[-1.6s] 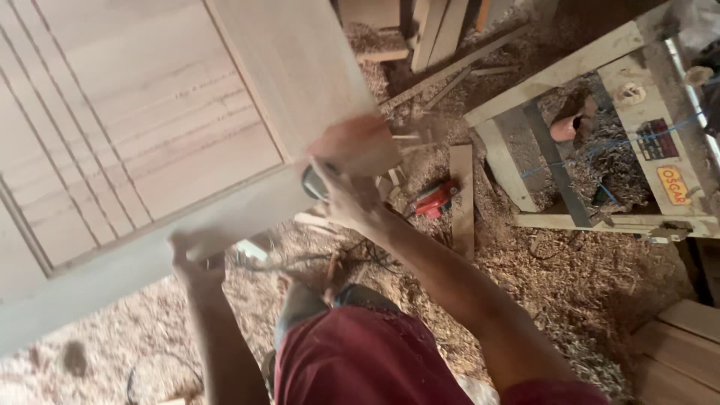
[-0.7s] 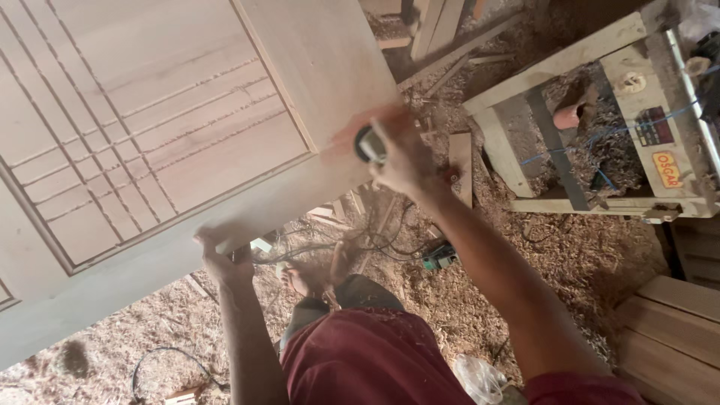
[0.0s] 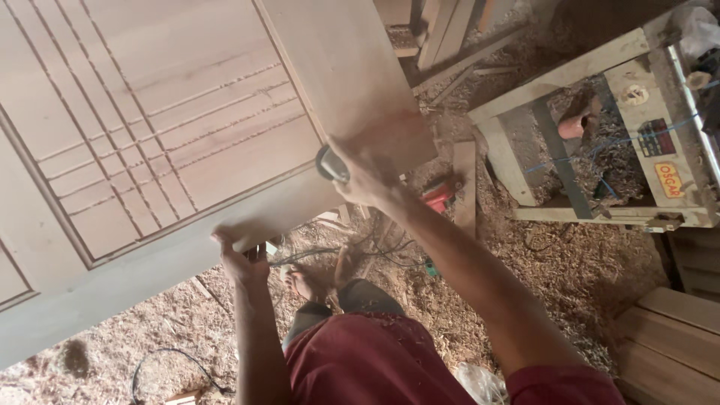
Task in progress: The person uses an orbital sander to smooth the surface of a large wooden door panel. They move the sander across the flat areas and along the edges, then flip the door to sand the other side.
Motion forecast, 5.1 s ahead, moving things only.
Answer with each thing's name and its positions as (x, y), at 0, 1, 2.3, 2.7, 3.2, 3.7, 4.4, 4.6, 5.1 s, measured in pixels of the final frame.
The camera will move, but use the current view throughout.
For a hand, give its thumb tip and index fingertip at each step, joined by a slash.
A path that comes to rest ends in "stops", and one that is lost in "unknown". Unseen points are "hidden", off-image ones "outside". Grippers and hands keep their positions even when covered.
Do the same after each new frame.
red and black electric disc sander: (347, 172) (355, 152) (417, 142) (406, 154) (404, 169) (514, 163) (526, 89) (529, 56) (429, 73)
left hand: (211, 236)/(231, 228) (211, 235)/(228, 225) (212, 237)/(230, 227) (213, 236)/(231, 225) (207, 233)/(228, 218) (265, 202)/(273, 207) (445, 172)/(452, 175) (415, 198)/(418, 197) (364, 248)/(368, 243)
right hand: (342, 180)/(334, 136) (346, 164)/(342, 114) (408, 152)/(409, 112) (393, 155)/(387, 129) (391, 178)/(391, 143) (531, 118)/(523, 128) (537, 47)/(529, 65) (526, 8)/(518, 24) (407, 88)/(394, 60)

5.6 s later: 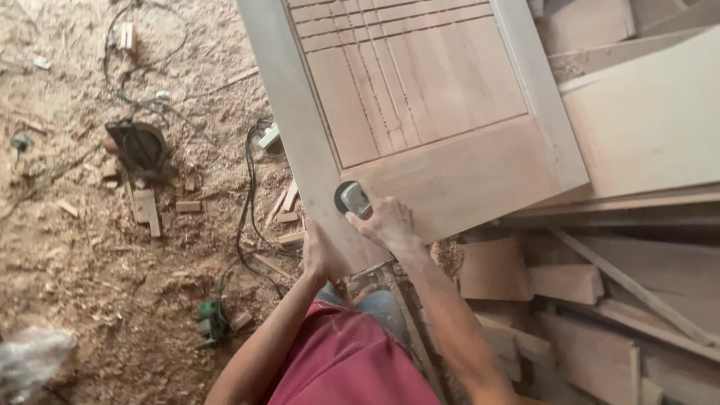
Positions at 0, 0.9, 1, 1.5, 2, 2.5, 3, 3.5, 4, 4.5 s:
red and black electric disc sander: (364, 210) (362, 133) (374, 130) (401, 133) (402, 142) (374, 149) (429, 151) (368, 156) (419, 166) (385, 168)
left hand: (307, 223)/(320, 219) (301, 163)/(300, 168) (302, 165)/(305, 174) (302, 159)/(307, 168) (296, 161)/(301, 171) (301, 156)/(311, 163) (299, 152)/(306, 162) (299, 149)/(310, 158) (296, 131)/(303, 145) (288, 137)/(297, 145)
right hand: (349, 216)/(360, 177) (348, 134)/(362, 102) (357, 132)/(373, 100) (382, 133)/(402, 104) (385, 142)/(405, 113) (358, 154)/(377, 120) (411, 146)/(433, 119) (353, 160)/(370, 124) (405, 165)/(421, 142) (372, 173)/(390, 138)

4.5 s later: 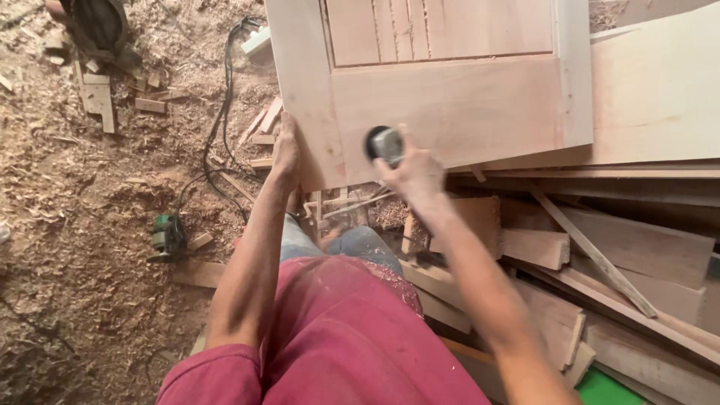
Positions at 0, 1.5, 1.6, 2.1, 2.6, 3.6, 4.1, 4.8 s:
red and black electric disc sander: (394, 158) (356, 184) (385, 179) (482, 178) (542, 178) (527, 198) (467, 210) (617, 169)
left hand: (284, 114)/(297, 118) (267, 119)/(286, 120) (272, 121)/(285, 127) (291, 143)/(290, 148) (340, 189)/(286, 177) (353, 178)/(309, 168) (353, 168)/(307, 165) (379, 173)/(318, 173)
right hand: (378, 162)/(403, 121) (351, 191)/(368, 148) (374, 186)/(392, 146) (468, 181)/(494, 150) (529, 177)/(552, 150) (515, 202)/(533, 173) (455, 221)/(473, 182) (608, 155)/(631, 138)

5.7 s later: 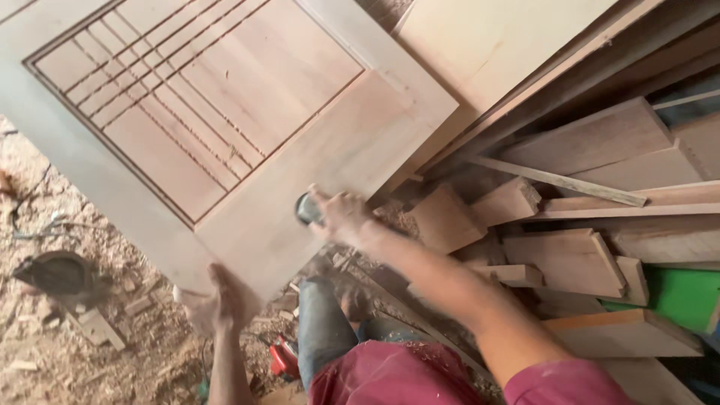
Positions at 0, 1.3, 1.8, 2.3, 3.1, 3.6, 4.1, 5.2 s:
red and black electric disc sander: (321, 215) (350, 168) (335, 193) (440, 126) (406, 169) (309, 243) (429, 143) (273, 227)
left hand: (220, 262)/(171, 287) (211, 251)/(185, 274) (228, 257)/(208, 280) (253, 270)/(225, 296) (247, 277)/(220, 300) (235, 289)/(210, 308) (251, 277)/(217, 298) (214, 281)/(196, 295)
right hand: (316, 228)/(314, 186) (342, 177)/(346, 143) (330, 206)/(325, 164) (428, 136)/(437, 97) (393, 178)/(401, 137) (303, 258)/(295, 214) (418, 155)/(428, 110) (268, 245)/(255, 198)

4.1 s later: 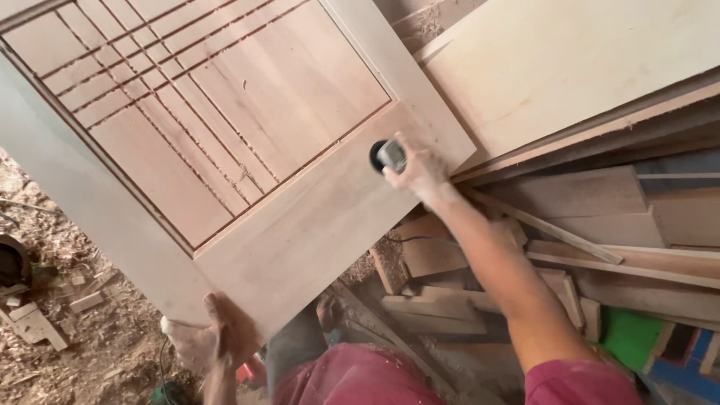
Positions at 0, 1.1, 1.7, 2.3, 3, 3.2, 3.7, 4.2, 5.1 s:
red and black electric disc sander: (399, 164) (238, 241) (437, 180) (452, 172) (301, 223) (343, 188) (463, 178) (470, 197) (348, 330)
left hand: (210, 293)/(168, 315) (166, 298)/(143, 312) (245, 320)/(208, 343) (256, 330)/(210, 346) (235, 302)/(180, 317) (225, 311)/(169, 330) (266, 328)/(216, 333) (325, 362)/(291, 355) (360, 384)/(357, 366)
right hand: (388, 175)/(400, 133) (231, 260)/(220, 211) (423, 188)/(439, 148) (432, 167)/(447, 136) (297, 240)/(293, 192) (335, 200)/(339, 153) (445, 171)/(467, 138) (455, 201)/(468, 172) (330, 323)/(334, 294)

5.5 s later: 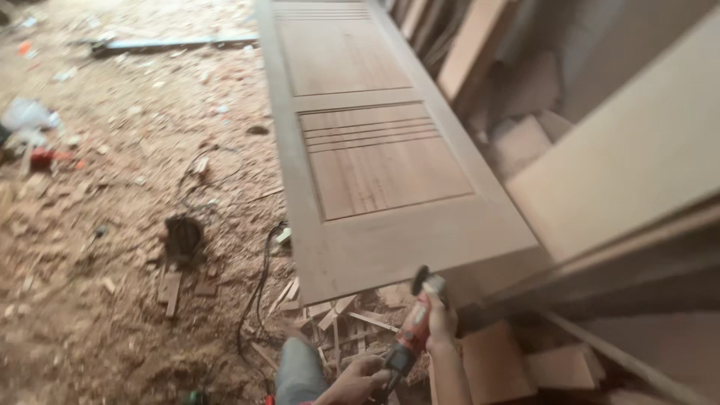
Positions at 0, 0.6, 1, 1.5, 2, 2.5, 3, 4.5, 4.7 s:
red and black electric disc sander: (415, 324) (423, 276) (339, 238) (340, 213) (377, 225) (381, 198) (346, 81) (361, 102) (362, 98)
left hand: (388, 373)/(389, 373) (357, 298)/(356, 300) (284, 246)/(285, 255) (291, 195)/(293, 207) (347, 187)/(344, 195) (330, 161)/(341, 172) (332, 111)/(335, 113) (329, 126)/(340, 128) (328, 122)/(338, 124)
right hand: (431, 289)/(427, 293) (456, 251)/(439, 258) (380, 231)/(367, 236) (379, 211)/(368, 213) (408, 252)/(398, 248) (414, 212)/(412, 223) (342, 71)/(367, 80) (363, 87)/(386, 102) (362, 83)/(384, 97)

